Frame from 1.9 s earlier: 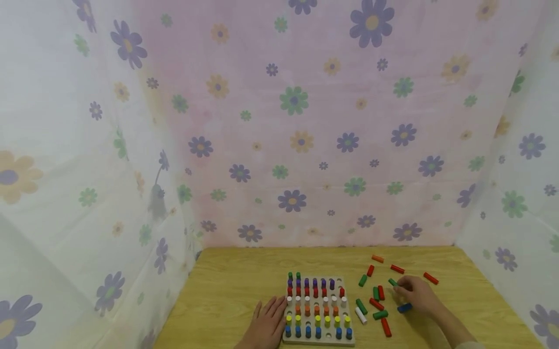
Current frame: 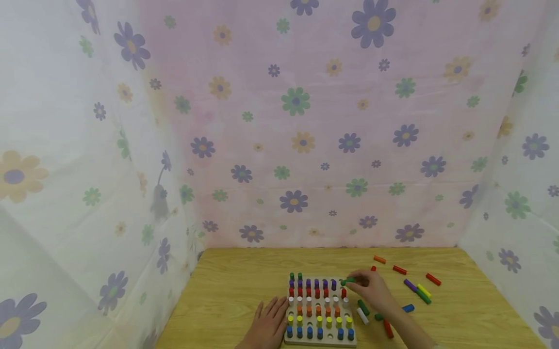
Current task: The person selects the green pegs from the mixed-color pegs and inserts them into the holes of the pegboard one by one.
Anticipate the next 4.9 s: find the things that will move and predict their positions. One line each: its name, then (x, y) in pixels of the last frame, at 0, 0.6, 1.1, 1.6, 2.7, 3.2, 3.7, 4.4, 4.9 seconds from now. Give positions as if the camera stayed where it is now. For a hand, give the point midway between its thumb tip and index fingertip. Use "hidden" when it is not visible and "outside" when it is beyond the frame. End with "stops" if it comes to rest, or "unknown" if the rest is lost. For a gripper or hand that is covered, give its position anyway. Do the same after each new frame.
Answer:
green peg: (347, 281) (336, 281) (326, 280) (317, 274) (309, 275) stops
right hand: (340, 282) (326, 283) (321, 279) (311, 273) (300, 274) stops

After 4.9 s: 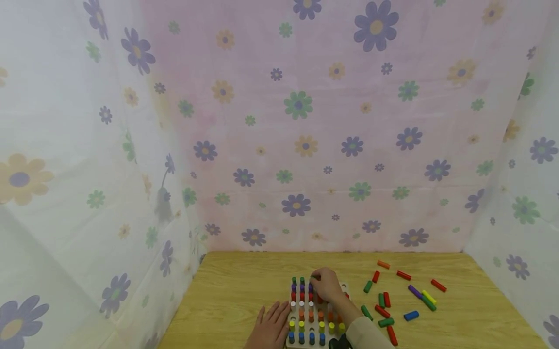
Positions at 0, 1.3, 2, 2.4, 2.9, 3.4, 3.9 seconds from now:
right hand: (304, 278) (306, 274) (315, 282) (335, 289) (368, 295) (410, 296) (424, 306)

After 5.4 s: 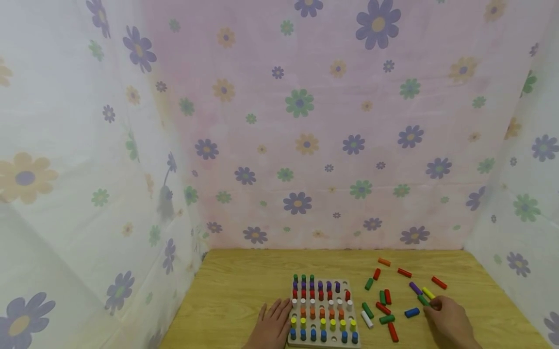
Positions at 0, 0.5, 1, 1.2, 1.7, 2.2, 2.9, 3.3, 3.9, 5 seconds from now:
green peg: (424, 301) (424, 300) (419, 293) (410, 291) (394, 286) (381, 288) (363, 283) (347, 283) (338, 281) (321, 275)
right hand: (421, 309) (422, 308) (416, 301) (409, 298) (392, 293) (379, 290) (360, 281) (343, 281) (334, 279) (318, 272)

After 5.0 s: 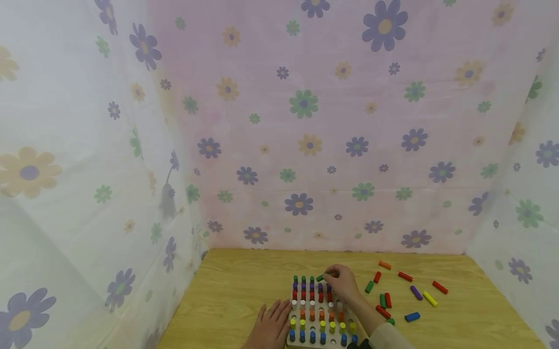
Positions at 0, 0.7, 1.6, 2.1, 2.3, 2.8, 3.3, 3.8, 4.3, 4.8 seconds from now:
right hand: (319, 274) (318, 278) (314, 279) (314, 278) (314, 279) (315, 277) (320, 276) (335, 285) (360, 284) (367, 286)

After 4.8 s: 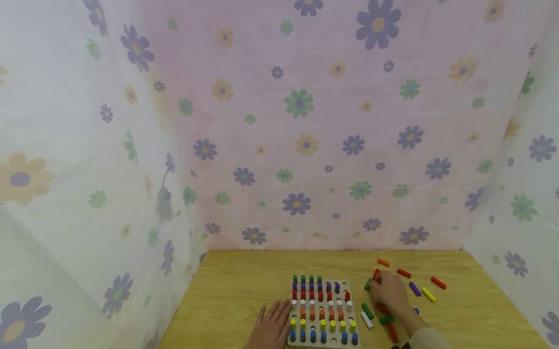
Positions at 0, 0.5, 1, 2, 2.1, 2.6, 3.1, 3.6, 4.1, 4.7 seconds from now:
green peg: (368, 286) (367, 282) (367, 281) (367, 272) (367, 272) (360, 273) (349, 276) (343, 277) (334, 278) (330, 280)
right hand: (366, 284) (364, 286) (364, 285) (362, 273) (360, 272) (353, 273) (345, 275) (338, 275) (330, 276) (326, 278)

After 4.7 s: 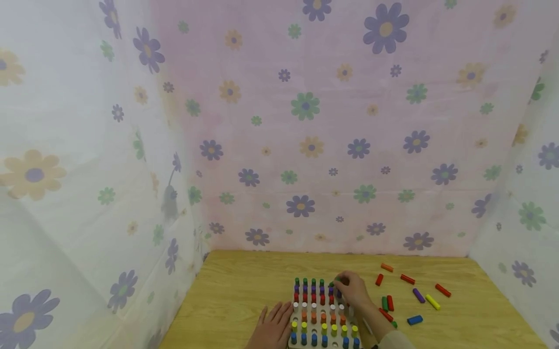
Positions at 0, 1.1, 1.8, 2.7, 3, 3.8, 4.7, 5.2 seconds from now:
right hand: (329, 281) (328, 284) (326, 281) (325, 280) (325, 281) (322, 283) (338, 282) (364, 291)

